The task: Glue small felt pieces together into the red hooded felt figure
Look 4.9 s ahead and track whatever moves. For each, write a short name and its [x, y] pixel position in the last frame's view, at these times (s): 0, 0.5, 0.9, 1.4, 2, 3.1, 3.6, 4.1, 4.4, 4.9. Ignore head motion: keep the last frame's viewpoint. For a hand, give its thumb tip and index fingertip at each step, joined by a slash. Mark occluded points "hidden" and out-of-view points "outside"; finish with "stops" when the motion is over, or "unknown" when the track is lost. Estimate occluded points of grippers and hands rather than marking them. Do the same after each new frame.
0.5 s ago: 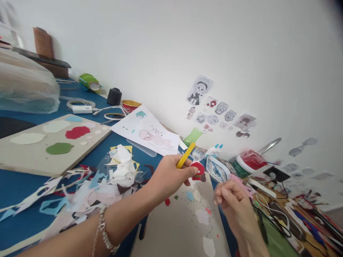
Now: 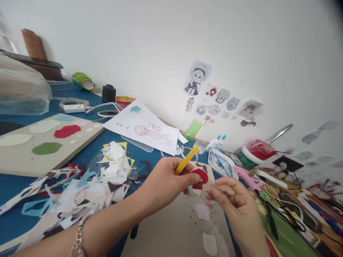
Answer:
red hooded felt figure: [199, 177] [199, 181] [200, 184] stops
left hand: [202, 176]/[197, 180] [199, 180]/[198, 185] [200, 184]/[198, 188] [202, 185]/[197, 186] [202, 189]/[197, 188] [203, 190]/[197, 188] [206, 192]/[197, 184] [209, 192]/[197, 185] [208, 192]/[196, 186] [211, 187]/[198, 186]
right hand: [213, 189]/[215, 184] [213, 191]/[216, 189] [210, 194]/[211, 194] [208, 194]/[211, 192] [206, 193]/[211, 191] [205, 196]/[208, 193] [210, 193]/[210, 190] [208, 191]/[204, 192] [207, 193]/[204, 195] [205, 191]/[202, 196]

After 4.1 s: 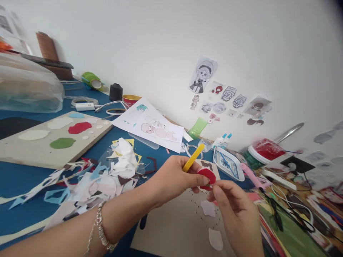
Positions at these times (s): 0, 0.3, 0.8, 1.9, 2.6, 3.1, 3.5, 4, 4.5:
left hand: [216, 187]/[204, 180] [215, 187]/[204, 181] [218, 183]/[205, 182] [215, 184]/[207, 184] [216, 182]/[204, 181] [213, 180]/[206, 179] [218, 185]/[206, 181] [217, 186]/[205, 182] [211, 181]/[203, 178]
right hand: [214, 187]/[210, 188] [213, 189]/[210, 191] [212, 187]/[208, 192] [210, 187]/[207, 187] [205, 191]/[205, 181] [217, 185]/[212, 184] [211, 187]/[208, 185] [210, 187]/[208, 187] [208, 189]/[207, 183]

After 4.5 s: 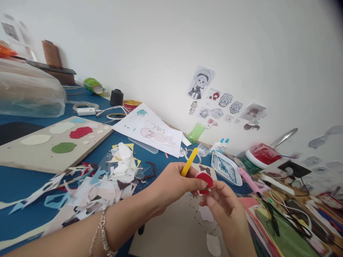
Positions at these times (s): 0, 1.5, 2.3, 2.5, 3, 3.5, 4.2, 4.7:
left hand: [208, 186]/[201, 183] [207, 186]/[200, 183] [208, 184]/[200, 183] [207, 185]/[200, 183] [207, 185]/[201, 183] [209, 188]/[202, 185] [207, 190]/[201, 190] [202, 174]/[197, 179]
right hand: [206, 193]/[205, 187] [205, 194]/[204, 186] [210, 191]/[207, 194] [210, 191]/[207, 195] [212, 191]/[207, 189] [210, 192]/[206, 193] [209, 187]/[206, 191] [218, 180]/[212, 183]

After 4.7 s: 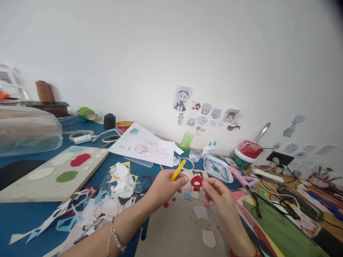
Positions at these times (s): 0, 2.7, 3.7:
yellow tweezers: [178, 171] [172, 170] [164, 173]
red hooded felt figure: [197, 182] [183, 215] [183, 215]
left hand: [190, 178]/[187, 183] [169, 173]/[168, 179] [160, 178]/[162, 173]
right hand: [203, 180]/[201, 184] [237, 182]/[233, 168] [204, 178]/[197, 173]

